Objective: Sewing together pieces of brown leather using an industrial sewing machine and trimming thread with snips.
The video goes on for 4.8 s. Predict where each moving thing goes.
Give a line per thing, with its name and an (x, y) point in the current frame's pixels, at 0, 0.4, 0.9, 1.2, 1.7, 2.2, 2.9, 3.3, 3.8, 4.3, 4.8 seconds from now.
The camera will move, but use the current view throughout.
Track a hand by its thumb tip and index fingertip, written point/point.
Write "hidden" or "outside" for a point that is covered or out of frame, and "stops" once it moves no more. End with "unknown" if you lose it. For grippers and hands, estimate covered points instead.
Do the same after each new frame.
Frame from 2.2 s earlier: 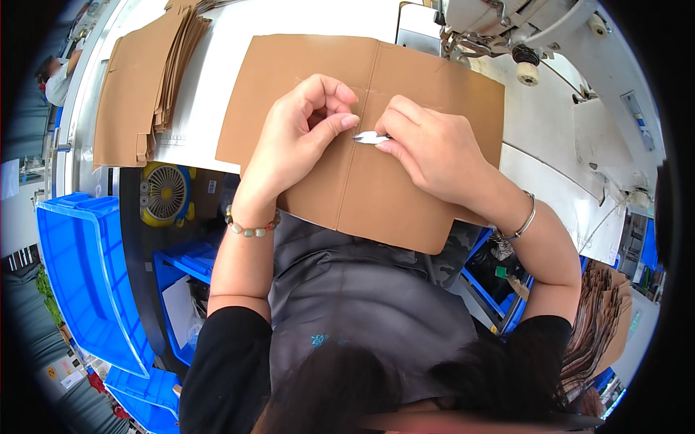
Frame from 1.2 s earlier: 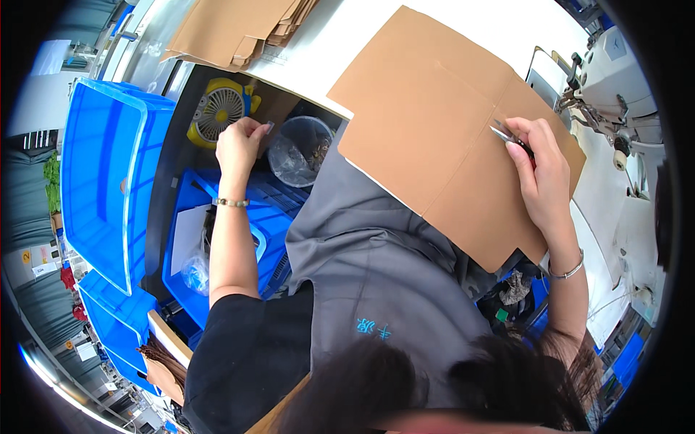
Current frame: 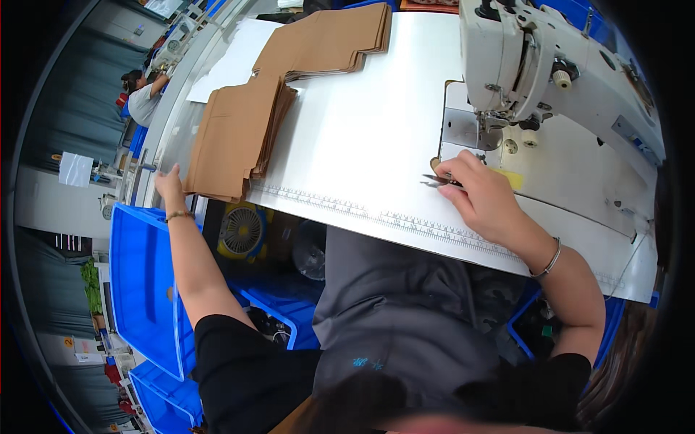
thread snips: (443, 181) (444, 194) (440, 197) (435, 205) (461, 220) (499, 231) (640, 256) hidden hidden hidden hidden
brown leather panel: (320, 39) (320, 39) (349, 28) outside (445, 108) (453, 139) (478, 145) (477, 144) (483, 145) (481, 147) (479, 141)
left hand: (175, 160)/(167, 162) (314, 50)/(306, 50) (367, 40)/(359, 41) (327, 11)/(325, 17) (442, 185)/(447, 168) (429, 201)/(427, 164) (474, 209)/(481, 158) (477, 206)/(483, 159) stops
right hand: (443, 193)/(444, 174) (438, 208)/(441, 182) (436, 210)/(439, 182) (434, 208)/(433, 182) (482, 202)/(472, 184) (510, 216)/(501, 202) (642, 223)/(645, 211) unknown

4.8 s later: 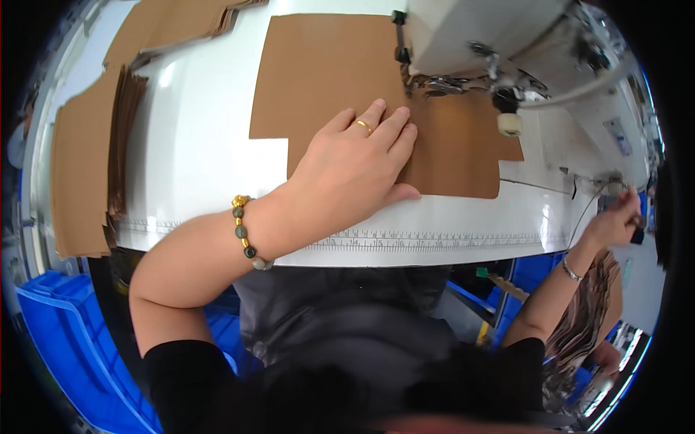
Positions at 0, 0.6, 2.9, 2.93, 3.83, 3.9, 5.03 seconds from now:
thread snips: (634, 220) (429, 148) (421, 140) (421, 140) (448, 138) (456, 139) (392, 161)
brown leather panel: (389, 106) (384, 111) (385, 111) (383, 111) (389, 109) (390, 108) (348, 187)
left hand: (403, 189)/(407, 132) (389, 192)/(395, 128) (395, 184)/(395, 123) unknown
right hand: (631, 197)/(626, 185) (429, 137)/(418, 105) (425, 142)/(420, 109) (425, 142)/(420, 110) (431, 142)/(433, 131) (437, 143)/(437, 135) (393, 178)/(407, 158)

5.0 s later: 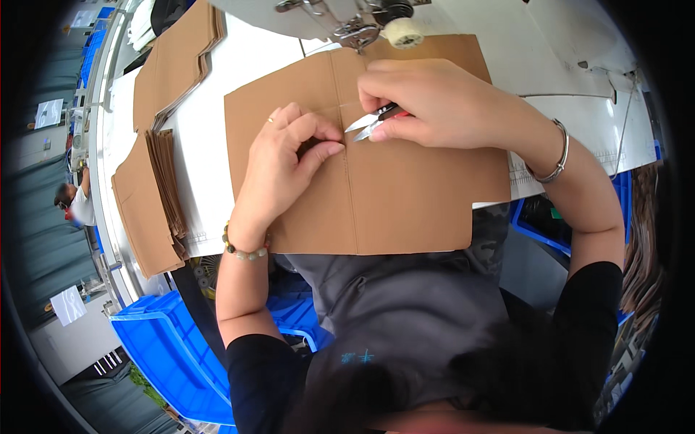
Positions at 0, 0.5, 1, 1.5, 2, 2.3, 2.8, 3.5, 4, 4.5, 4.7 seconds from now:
thread snips: (378, 117) (359, 142) (361, 141) (371, 131) (385, 148) (386, 176) (383, 164) (387, 162) (381, 177) stops
brown leather panel: (353, 154) (350, 158) (354, 156) (360, 147) (369, 154) (350, 158) (128, 206) (147, 208) stops
left hand: (331, 147)/(332, 131) (323, 148)/(318, 144) (322, 147)/(317, 145) (249, 262)/(240, 263) (259, 250)/(276, 248) (241, 207)/(242, 193) (99, 272)/(98, 263) (137, 122)/(134, 122) (212, 35)/(206, 42) (210, 42)/(208, 42) (189, 44)/(187, 47)
right hand: (385, 133)/(392, 109) (364, 152)/(369, 128) (369, 145)/(372, 127) (382, 163)/(351, 121) (387, 177)/(354, 128) (384, 200)/(349, 151) (380, 184)/(351, 140) (390, 174)/(358, 139) (388, 182)/(352, 150) (383, 183)/(366, 150) (380, 184)/(362, 151)

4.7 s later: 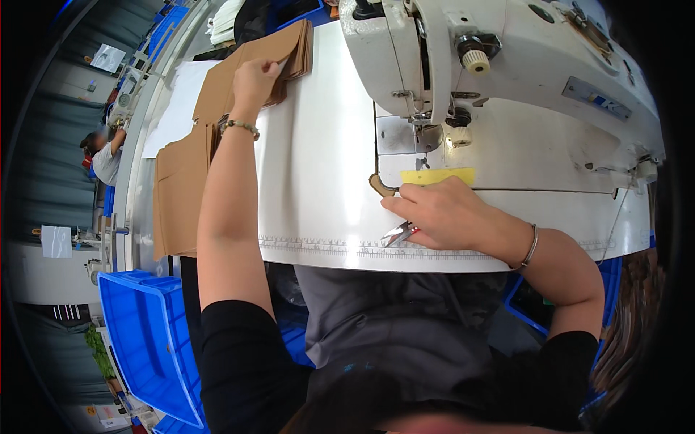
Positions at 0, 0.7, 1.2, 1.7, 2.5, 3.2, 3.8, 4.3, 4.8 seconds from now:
thread snips: (403, 231) (425, 218) (541, 189) hidden hidden hidden hidden (451, 177) (448, 174)
brown leather panel: (241, 67) (368, 127) (421, 155) (420, 145) (410, 148) (411, 147) (421, 141) (416, 143) (416, 144)
left hand: (273, 63)/(269, 64) (386, 202)/(391, 189) (415, 223)/(415, 166) (429, 210)/(421, 158) (433, 204)/(422, 160) (433, 205)/(427, 157) (429, 208)/(427, 160) (422, 211)/(423, 159) (422, 211)/(421, 157)
right hand: (403, 238)/(397, 208) (434, 200)/(429, 193) (551, 182)/(538, 169) unknown

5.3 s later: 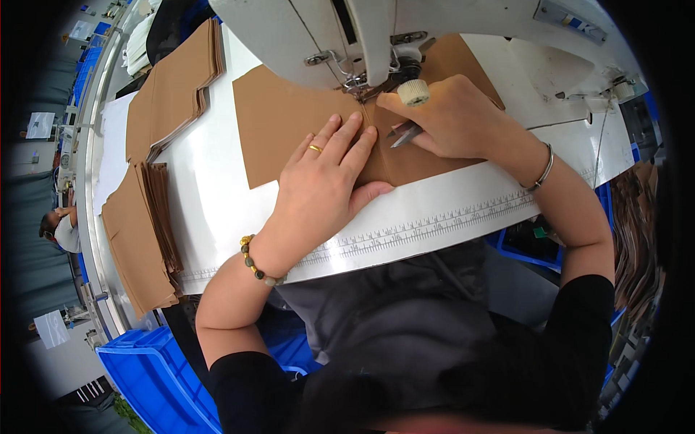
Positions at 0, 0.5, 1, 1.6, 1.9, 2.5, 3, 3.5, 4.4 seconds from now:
thread snips: (408, 131) (407, 130) (411, 143) (413, 137) (424, 122) (431, 133) (428, 132) (340, 157) (325, 186)
brown leather panel: (361, 119) (361, 119) (364, 114) (360, 108) (362, 107) (361, 105) (343, 119) (308, 201) (311, 201)
right hand: (407, 132)/(381, 100) (408, 132)/(386, 103) (407, 132)/(405, 120) (411, 126)/(404, 116) (402, 129)/(385, 114) (415, 134)/(409, 126) (414, 136)/(424, 124) (349, 170)/(347, 148) (331, 194)/(337, 176)

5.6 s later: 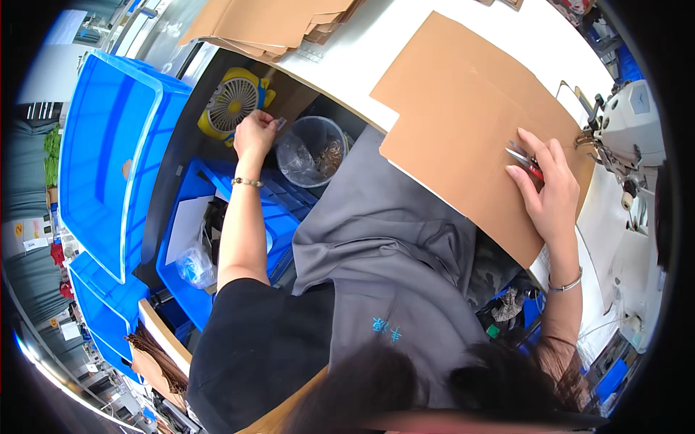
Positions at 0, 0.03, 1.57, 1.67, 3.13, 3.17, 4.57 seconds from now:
thread snips: (528, 164) (527, 163) (520, 165) (520, 165) (492, 174) (491, 174) (534, 216)
brown leather panel: (486, 132) (485, 132) outside outside outside stops
brown leather panel: outside outside outside outside outside outside (538, 93)
left hand: (279, 127)/(269, 122) (276, 126)/(266, 122) (168, 19)/(172, 18) (168, 23)/(171, 24) outside outside (521, 184)/(530, 167)
right hand: (512, 167)/(522, 133) (512, 166)/(522, 132) (515, 169)/(527, 133) (514, 168)/(527, 132) (494, 175)/(509, 166) (494, 175)/(509, 166) (551, 207)/(555, 202)

